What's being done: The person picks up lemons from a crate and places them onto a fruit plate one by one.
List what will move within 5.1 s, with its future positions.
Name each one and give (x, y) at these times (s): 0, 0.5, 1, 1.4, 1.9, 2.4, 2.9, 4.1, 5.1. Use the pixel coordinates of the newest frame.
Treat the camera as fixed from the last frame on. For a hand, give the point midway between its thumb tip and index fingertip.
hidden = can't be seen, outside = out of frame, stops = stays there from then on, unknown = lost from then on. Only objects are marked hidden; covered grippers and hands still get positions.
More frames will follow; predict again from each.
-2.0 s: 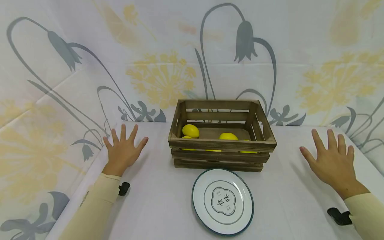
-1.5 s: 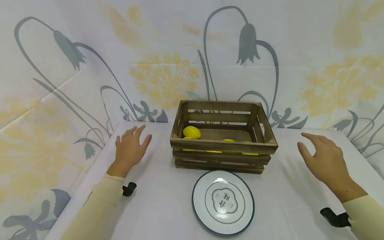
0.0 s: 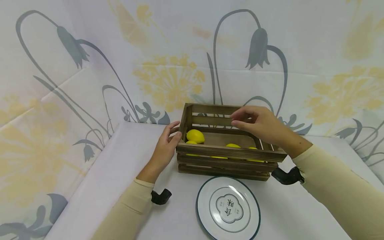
right hand: (232, 122) (227, 125) (224, 127) (220, 128) (218, 130) (217, 137) (216, 142) (216, 149) (216, 150)

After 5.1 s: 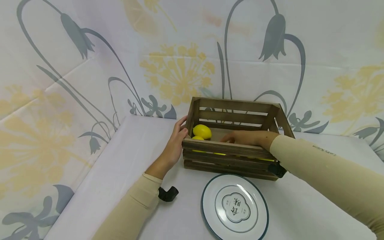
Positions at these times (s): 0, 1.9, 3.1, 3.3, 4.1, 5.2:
yellow lemon: (220, 153) (222, 154) (223, 133) (223, 129) (227, 121) (226, 146)
right hand: (224, 147) (225, 150) (224, 133) (225, 129) (230, 120) (229, 146)

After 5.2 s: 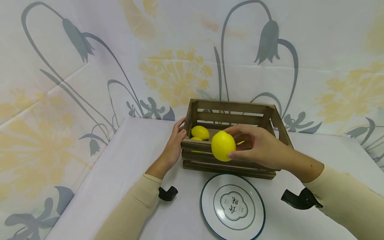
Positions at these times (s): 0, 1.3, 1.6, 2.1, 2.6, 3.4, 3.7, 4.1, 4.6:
yellow lemon: (223, 146) (222, 195) (222, 199) (222, 200) (219, 195) (231, 186) stops
right hand: (227, 146) (224, 191) (224, 194) (224, 194) (225, 186) (226, 142) (225, 127) (226, 116) (221, 108)

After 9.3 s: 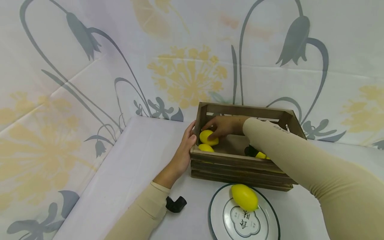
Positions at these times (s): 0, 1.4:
yellow lemon: (209, 137) (219, 125)
right hand: (206, 136) (216, 121)

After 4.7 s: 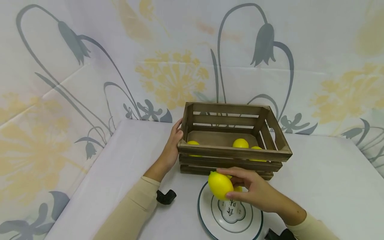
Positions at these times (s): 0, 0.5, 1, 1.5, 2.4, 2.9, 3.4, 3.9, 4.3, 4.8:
yellow lemon: (221, 186) (221, 188) (221, 189) (220, 195) (218, 204) (217, 205) (217, 205) (214, 209) stops
right hand: (223, 182) (222, 184) (222, 187) (220, 193) (217, 201) (216, 201) (216, 201) (216, 201) (217, 198) (220, 194)

